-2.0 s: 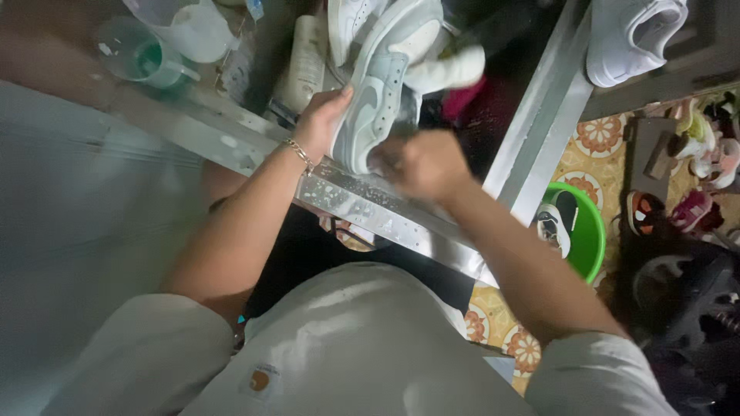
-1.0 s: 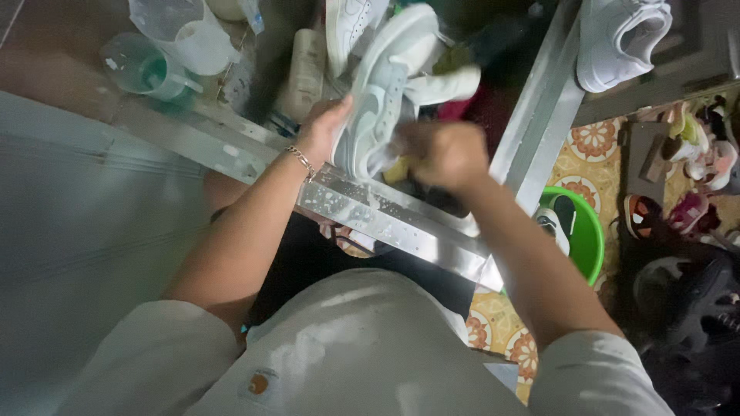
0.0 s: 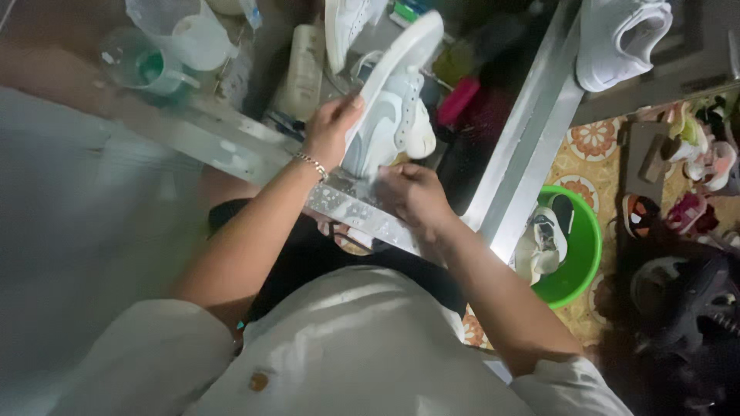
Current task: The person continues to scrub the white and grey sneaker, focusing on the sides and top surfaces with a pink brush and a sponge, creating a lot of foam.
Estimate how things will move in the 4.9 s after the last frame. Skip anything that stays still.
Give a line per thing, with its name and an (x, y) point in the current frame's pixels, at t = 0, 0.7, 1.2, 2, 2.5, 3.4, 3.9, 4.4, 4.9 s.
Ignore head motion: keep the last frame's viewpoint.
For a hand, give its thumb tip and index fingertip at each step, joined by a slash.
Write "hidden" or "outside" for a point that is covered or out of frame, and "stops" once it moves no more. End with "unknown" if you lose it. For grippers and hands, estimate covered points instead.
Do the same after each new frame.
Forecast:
white and grey sneaker: (391, 102) (373, 109) (383, 186) (319, 169) (337, 201) (338, 198) (321, 192) (312, 186) (308, 184)
white-handled scrub brush: (376, 185) (478, 157) (471, 159) (415, 182) (419, 171) (419, 178) (393, 143) hidden hidden
left hand: (361, 101)/(363, 116) (311, 114)/(330, 117) (309, 118)/(339, 131) (255, 121)/(290, 110) (299, 141)/(303, 118) (307, 115)/(334, 112) (296, 146)/(283, 135) (314, 194)/(281, 156) (301, 194)/(298, 182)
right hand: (383, 180)/(381, 182) (470, 172)/(469, 187) (433, 173)/(445, 170) (407, 206)/(407, 205) (420, 198)/(426, 185) (437, 173)/(431, 177) (392, 150)/(396, 145) (347, 122)/(355, 110) (334, 129)/(339, 105)

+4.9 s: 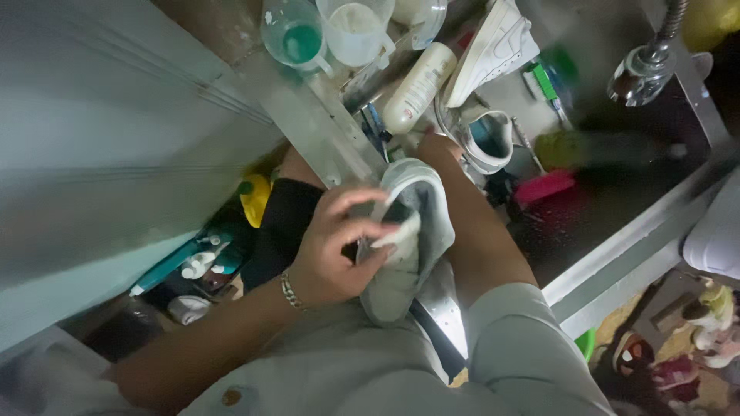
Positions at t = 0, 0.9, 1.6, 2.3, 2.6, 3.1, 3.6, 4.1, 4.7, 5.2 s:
white and grey sneaker: (405, 240) (409, 243) (372, 221) (372, 217) (372, 217) (366, 224) (369, 224) (367, 223) (353, 237) (378, 221)
pink toothbrush: hidden (366, 5) outside (418, 168) (435, 172) (359, 212) (404, 185) (434, 164) (383, 98) (339, 40)
left hand: (393, 246)/(396, 233) (388, 233)/(380, 218) (368, 210)/(341, 172) (368, 209)/(344, 177) (368, 207)/(345, 179) (356, 204)/(350, 207) (354, 204)/(349, 200) (358, 203)/(339, 183) (310, 237)/(361, 242) (364, 232)/(366, 224)
right hand: (417, 148)/(433, 126) (413, 16)/(422, 20) (414, 9)/(422, 1) (462, 163)/(464, 160) (476, 169)/(477, 169) (402, 195)/(400, 200) (445, 178)/(443, 182) (478, 170)/(478, 171) (343, 30)/(344, 39) (391, 35)/(395, 38)

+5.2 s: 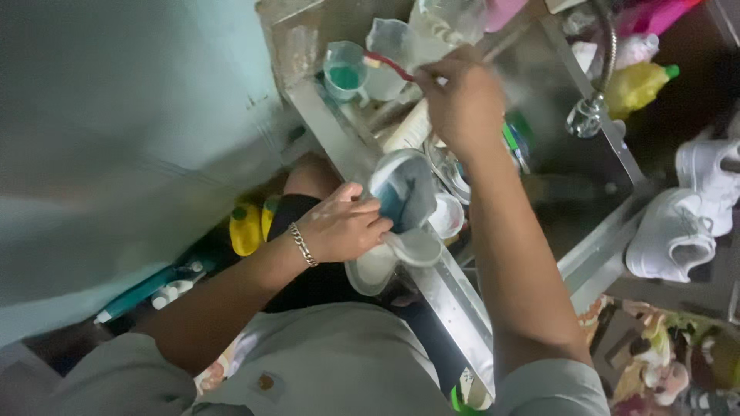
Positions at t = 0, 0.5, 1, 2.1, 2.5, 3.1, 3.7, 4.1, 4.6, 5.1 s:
white and grey sneaker: (397, 220) (405, 201) (411, 205) (403, 200) (407, 200) (405, 201) (405, 200) (405, 201) (407, 205) (408, 216)
pink toothbrush: (395, 68) (474, 176) (433, 252) (435, 269) (420, 264) (410, 263) (408, 256) (412, 264) (420, 264) (460, 246)
left hand: (384, 229)/(386, 222) (403, 212)/(407, 195) (403, 206)/(408, 183) (395, 219)/(440, 211) (398, 216)/(436, 212) (392, 212)/(436, 209) (388, 221)/(436, 210) (391, 219)/(437, 211) (392, 211)/(437, 211) (401, 200)/(425, 193)
right hand: (420, 75)/(421, 78) (485, 198)/(475, 201) (450, 270)/(451, 270) (442, 300)/(441, 292) (420, 301)/(424, 288) (418, 298)/(422, 281) (427, 292)/(421, 282) (431, 296)/(425, 283) (439, 296)/(435, 291) (421, 274)/(441, 281)

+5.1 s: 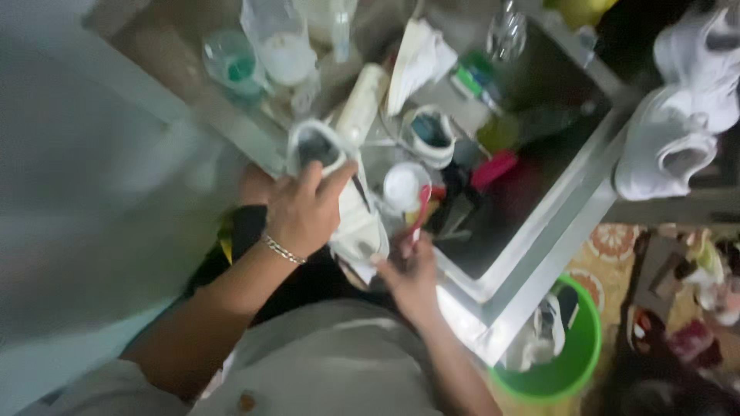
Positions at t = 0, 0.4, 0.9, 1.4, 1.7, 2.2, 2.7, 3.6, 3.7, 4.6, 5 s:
white and grey sneaker: (341, 196) (424, 167) (458, 118) (437, 110) (451, 108) (457, 134) (422, 214) (400, 236) stops
pink toothbrush: (421, 213) (526, 178) (565, 143) (548, 120) (559, 127) (580, 130) (519, 183) (455, 235) (450, 233) (461, 236) (436, 239)
left hand: (329, 181)/(353, 167) (427, 146)/(432, 124) outside (405, 6)/outside (377, 23)/outside (405, 40)/(399, 12) (413, 224)/(400, 197) (416, 242)/(419, 226) stops
right hand: (385, 252)/(409, 255) (456, 182)/(480, 184) (499, 142)/(520, 159) (485, 125)/(509, 143) (497, 124)/(519, 146) (516, 139)/(538, 156) (470, 202)/(492, 217) (464, 255)/(468, 249) (461, 253)/(463, 250) (468, 262)/(465, 253) (456, 262)/(452, 257)

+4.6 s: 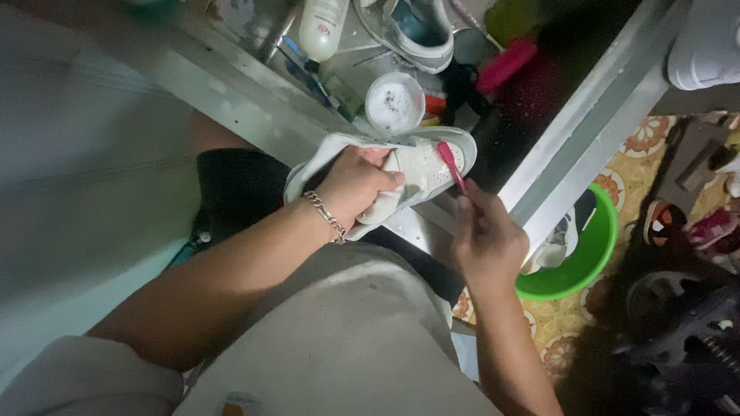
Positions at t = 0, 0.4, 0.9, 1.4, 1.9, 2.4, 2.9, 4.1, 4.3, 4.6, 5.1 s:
white and grey sneaker: (387, 177) (390, 174) (386, 174) (385, 173) (385, 172) (388, 171) (387, 169) (388, 178) (380, 162) (376, 155) (369, 174)
pink toothbrush: (454, 171) (424, 178) (434, 170) (464, 175) (443, 175) (425, 182) (422, 178) (559, 166) (528, 158) (506, 116) (491, 110)
left hand: (404, 186)/(408, 167) (407, 180)/(409, 160) (402, 178)/(405, 161) (407, 180)/(405, 156) (406, 178)/(402, 155) (408, 179)/(404, 157) (410, 179)/(404, 156) (396, 194)/(401, 192) (383, 203)/(381, 200) (361, 201)/(353, 207) (332, 223)/(341, 204)
right hand: (464, 202)/(461, 192) (449, 203)/(443, 198) (453, 204)/(449, 197) (474, 209)/(470, 207) (460, 202)/(457, 201) (452, 203)/(448, 200) (455, 200)/(450, 199) (546, 200)/(544, 191) (519, 191)/(513, 181) (478, 148)/(482, 145) (479, 150)/(477, 139)

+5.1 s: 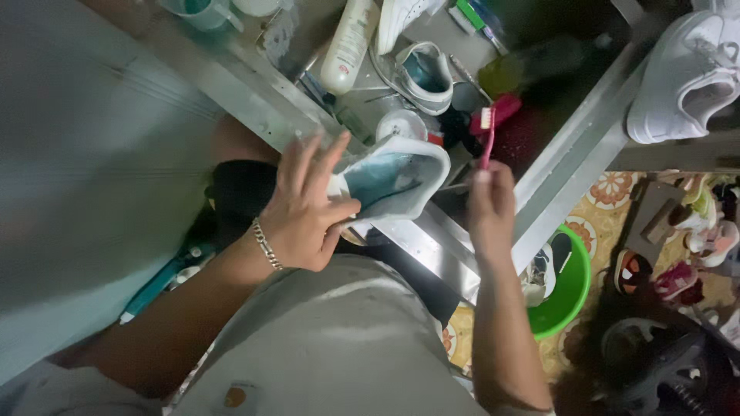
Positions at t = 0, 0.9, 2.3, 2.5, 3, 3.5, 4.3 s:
white and grey sneaker: (382, 185) (380, 181) (384, 179) (380, 183) (383, 181) (385, 183) (490, 54)
pink toothbrush: (487, 141) (423, 157) (353, 17) (454, 143) (459, 173) (455, 180) (525, 189)
left hand: (345, 226)/(354, 209) (357, 229)/(358, 193) (366, 230)/(364, 180) (366, 231)/(355, 189) (362, 225)/(356, 188) (356, 222)/(346, 192) (509, 71)/(471, 67)
right hand: (477, 172)/(474, 165) (435, 185)/(429, 188) (396, 34)/(399, 25) (486, 146)/(489, 141) (494, 170)/(493, 173) (491, 187)/(489, 187) (529, 216)/(531, 204)

